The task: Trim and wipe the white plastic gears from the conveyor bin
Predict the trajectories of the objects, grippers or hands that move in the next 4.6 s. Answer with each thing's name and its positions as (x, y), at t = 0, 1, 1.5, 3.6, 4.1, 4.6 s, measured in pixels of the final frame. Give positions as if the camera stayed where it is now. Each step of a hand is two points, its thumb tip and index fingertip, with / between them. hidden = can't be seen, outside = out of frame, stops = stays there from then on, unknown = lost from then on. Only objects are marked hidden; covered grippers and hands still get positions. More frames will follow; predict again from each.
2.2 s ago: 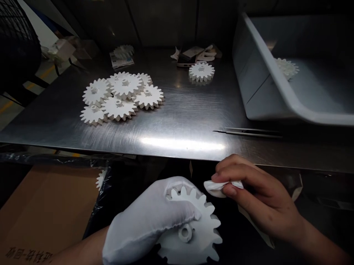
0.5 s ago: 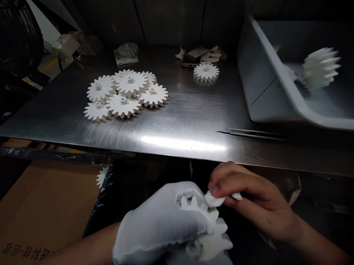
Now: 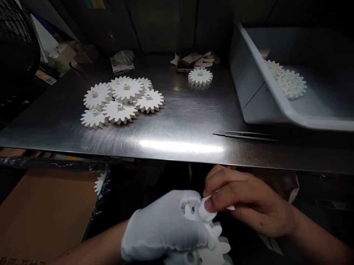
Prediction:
white plastic gear: (197, 249) (190, 234) (189, 210) hidden hidden (184, 229)
folded white cloth: (209, 209) (215, 207) (226, 170) (229, 200) (213, 196) (220, 182)
left hand: (218, 246)/(205, 225) (202, 210)/(190, 206) (190, 198)/(186, 200) unknown
right hand: (225, 203)/(207, 211) (235, 206)/(216, 210) (233, 173)/(227, 170) (246, 189)/(230, 211) (224, 191)/(211, 199) (225, 181)/(218, 178)

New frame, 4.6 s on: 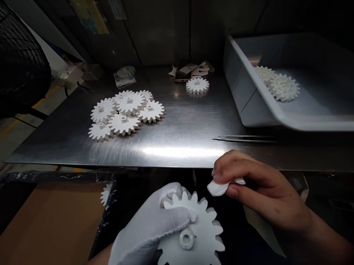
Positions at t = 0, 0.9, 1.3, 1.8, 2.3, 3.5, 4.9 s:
white plastic gear: (190, 236) (192, 202) (198, 242) (192, 247) (185, 248) (187, 242) (198, 247)
folded white cloth: (221, 188) (228, 212) (236, 223) (219, 200) (198, 192) (219, 199) (208, 200)
left hand: (194, 209)/(183, 209) (184, 190)/(189, 194) (215, 230)/(203, 219) (202, 224)/(194, 218) (205, 230)/(188, 217) (194, 219)/(181, 217) (205, 228)/(192, 220)
right hand: (226, 186)/(219, 184) (234, 219)/(224, 212) (238, 220)/(225, 217) (226, 203)/(218, 199) (214, 200)/(197, 204) (233, 202)/(219, 204) (218, 197)/(209, 200)

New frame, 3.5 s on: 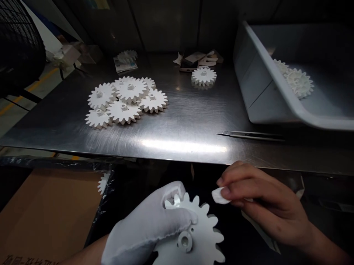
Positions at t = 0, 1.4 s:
white plastic gear: (188, 237) (200, 244)
folded white cloth: (223, 195) (212, 196)
left hand: (195, 214)/(182, 211) (207, 224)/(194, 215)
right hand: (237, 200)/(225, 201) (222, 193)/(214, 196)

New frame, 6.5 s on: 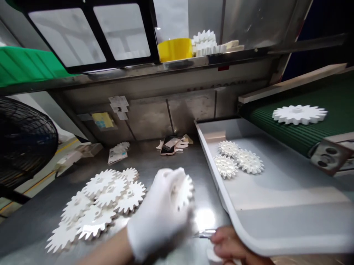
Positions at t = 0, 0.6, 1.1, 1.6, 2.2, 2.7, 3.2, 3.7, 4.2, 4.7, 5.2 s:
white plastic gear: (181, 194) outside hidden hidden hidden hidden hidden hidden hidden hidden hidden
left hand: (190, 195)/(184, 172) outside outside unknown

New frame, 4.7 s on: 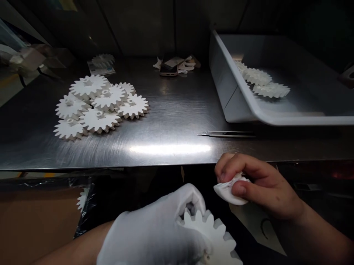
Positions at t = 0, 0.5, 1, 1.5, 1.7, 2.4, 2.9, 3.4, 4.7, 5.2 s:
white plastic gear: (208, 252) (180, 251) (185, 251) (178, 233) (180, 239) (189, 252) (186, 256) (210, 256) (196, 248) (182, 215)
folded white cloth: (230, 190) (221, 199) (198, 234) (211, 180) (209, 184) (204, 194) (204, 208) (226, 219) (209, 201) (228, 169)
left hand: (208, 256)/(201, 227) (198, 240)/(195, 229) (217, 245)/(197, 240) (178, 213)/(180, 200) (180, 216)/(181, 203) (204, 250)/(188, 226) (214, 234)/(193, 241) (231, 260)/(213, 248) (226, 242)/(206, 232) unknown
right hand: (234, 189)/(227, 183) (229, 199)/(220, 200) (218, 225)/(209, 246) (216, 184)/(209, 173) (212, 185)/(206, 179) (209, 193)/(201, 201) (217, 210)/(201, 218) (224, 214)/(227, 233) (214, 199)/(208, 212) (231, 164)/(226, 163)

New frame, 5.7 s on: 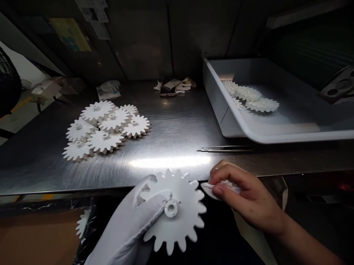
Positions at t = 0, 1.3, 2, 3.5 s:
white plastic gear: (173, 209) outside outside outside
folded white cloth: (217, 189) (224, 195) (216, 215) (203, 218)
left hand: (175, 189)/(179, 172) (209, 254)/(191, 255) outside/(197, 257) (190, 236)/(182, 239)
right hand: (216, 191)/(213, 192) (226, 199)/(218, 190) (223, 221)/(216, 216) (226, 226)/(206, 233)

